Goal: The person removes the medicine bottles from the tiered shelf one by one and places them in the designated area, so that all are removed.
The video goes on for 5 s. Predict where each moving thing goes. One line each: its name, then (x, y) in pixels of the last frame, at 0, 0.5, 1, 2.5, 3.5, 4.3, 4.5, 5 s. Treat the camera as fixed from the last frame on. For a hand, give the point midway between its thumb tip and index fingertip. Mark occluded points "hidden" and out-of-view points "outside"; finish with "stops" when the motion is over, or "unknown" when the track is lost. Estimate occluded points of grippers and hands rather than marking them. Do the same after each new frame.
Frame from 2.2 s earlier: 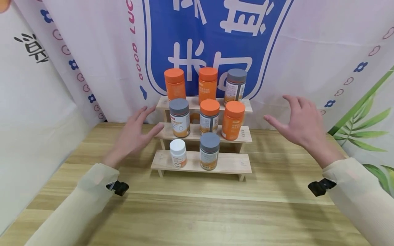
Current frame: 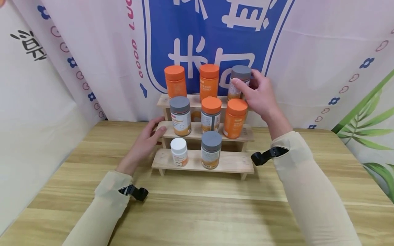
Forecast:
gray-capped medicine bottle: (238, 83) (246, 85) (260, 89) (276, 109) (271, 117) (270, 126) (270, 129) (270, 131)
right hand: (231, 76) (238, 77) (252, 78) (273, 98) (267, 106) (266, 116) (266, 119) (269, 121)

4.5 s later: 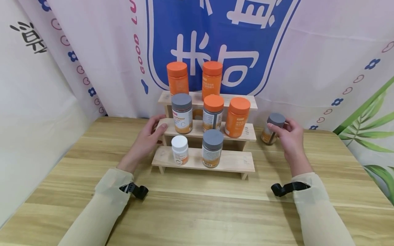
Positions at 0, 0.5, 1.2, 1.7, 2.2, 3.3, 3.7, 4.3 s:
right hand: (268, 119) (271, 120) (277, 101) (256, 94) (230, 78) (210, 73) (206, 75) (210, 68)

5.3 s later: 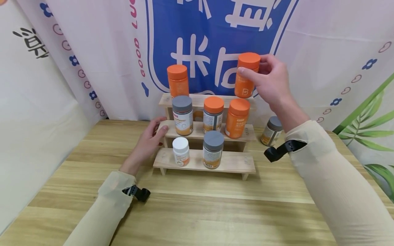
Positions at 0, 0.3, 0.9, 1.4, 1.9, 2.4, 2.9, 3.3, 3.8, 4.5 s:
orange medicine bottle: (246, 75) (251, 79) (257, 87) (262, 87) (265, 89) (269, 90) (276, 96) (281, 103) (288, 110) (302, 118)
right hand: (239, 63) (243, 66) (251, 75) (256, 76) (260, 77) (266, 79) (274, 85) (277, 94) (286, 101) (298, 109)

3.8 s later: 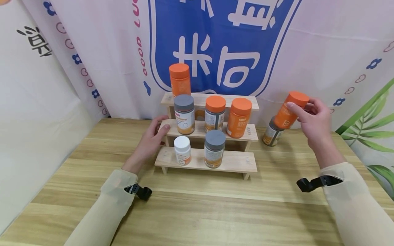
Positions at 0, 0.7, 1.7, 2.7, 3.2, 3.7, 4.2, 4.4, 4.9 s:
orange medicine bottle: (291, 110) (305, 118) (290, 132) stops
right hand: (288, 101) (301, 109) (288, 124) (263, 77) (231, 66) (204, 62) (185, 63) (184, 62) (180, 68)

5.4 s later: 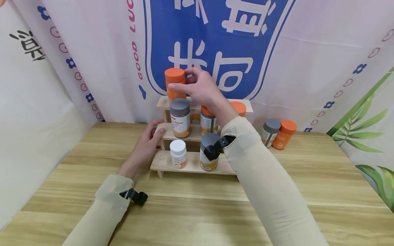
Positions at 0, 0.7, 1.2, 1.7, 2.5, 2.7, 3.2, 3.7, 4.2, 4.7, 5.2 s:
orange medicine bottle: (176, 85) (176, 85) (176, 85) (176, 85) (176, 85) (176, 83) (177, 78) (186, 67) (204, 68) (226, 71) (259, 75)
right hand: (172, 79) (170, 82) (170, 79) (169, 78) (168, 78) (168, 77) (170, 67) (180, 56) (196, 56) (218, 60) (252, 64)

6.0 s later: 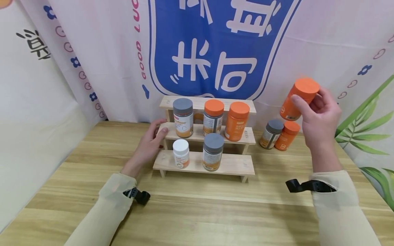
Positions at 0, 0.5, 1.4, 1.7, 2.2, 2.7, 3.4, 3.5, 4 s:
orange medicine bottle: (299, 99) (312, 109) (318, 120) (315, 126) (307, 134) (303, 138) stops
right hand: (293, 89) (308, 100) (316, 113) (311, 118) (304, 126) (298, 129) (301, 127) (304, 125) (300, 106)

